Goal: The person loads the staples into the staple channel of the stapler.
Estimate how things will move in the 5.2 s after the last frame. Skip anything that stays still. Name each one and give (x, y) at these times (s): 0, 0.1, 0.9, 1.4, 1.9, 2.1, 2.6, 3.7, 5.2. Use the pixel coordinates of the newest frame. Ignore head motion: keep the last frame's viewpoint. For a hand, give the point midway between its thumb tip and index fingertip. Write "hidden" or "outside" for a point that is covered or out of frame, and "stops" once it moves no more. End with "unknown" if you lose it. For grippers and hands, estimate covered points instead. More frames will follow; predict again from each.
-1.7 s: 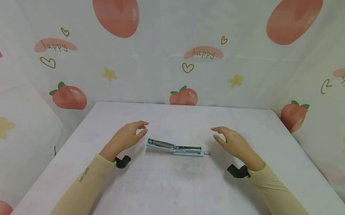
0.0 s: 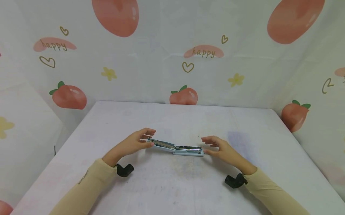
small silver staple strip: (206, 153) (206, 153) (206, 153) (206, 153) (208, 152) (208, 152) (207, 152) (207, 152) (195, 143)
left hand: (153, 138) (153, 139) (153, 143) (151, 144) stops
right hand: (201, 146) (202, 147) (204, 150) (205, 153) (205, 154) (205, 154) (206, 154) (206, 154) (194, 145)

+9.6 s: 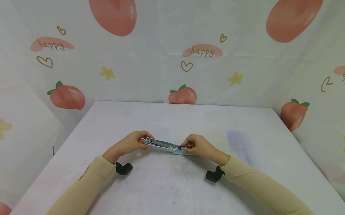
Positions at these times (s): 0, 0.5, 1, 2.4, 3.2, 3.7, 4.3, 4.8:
left hand: (150, 145) (149, 145) (149, 145) (149, 145) (149, 145) (150, 145) (154, 141) (160, 137)
right hand: (181, 151) (181, 151) (188, 141) (196, 153) stops

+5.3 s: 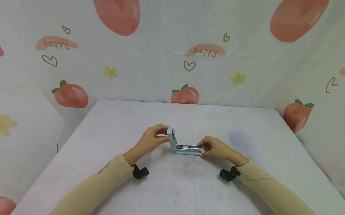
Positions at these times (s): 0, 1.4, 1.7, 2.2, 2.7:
light blue stapler: (182, 147) (186, 145) (186, 146) (189, 147) (191, 148)
left hand: (170, 135) (183, 137) (186, 138) (193, 141) (198, 146)

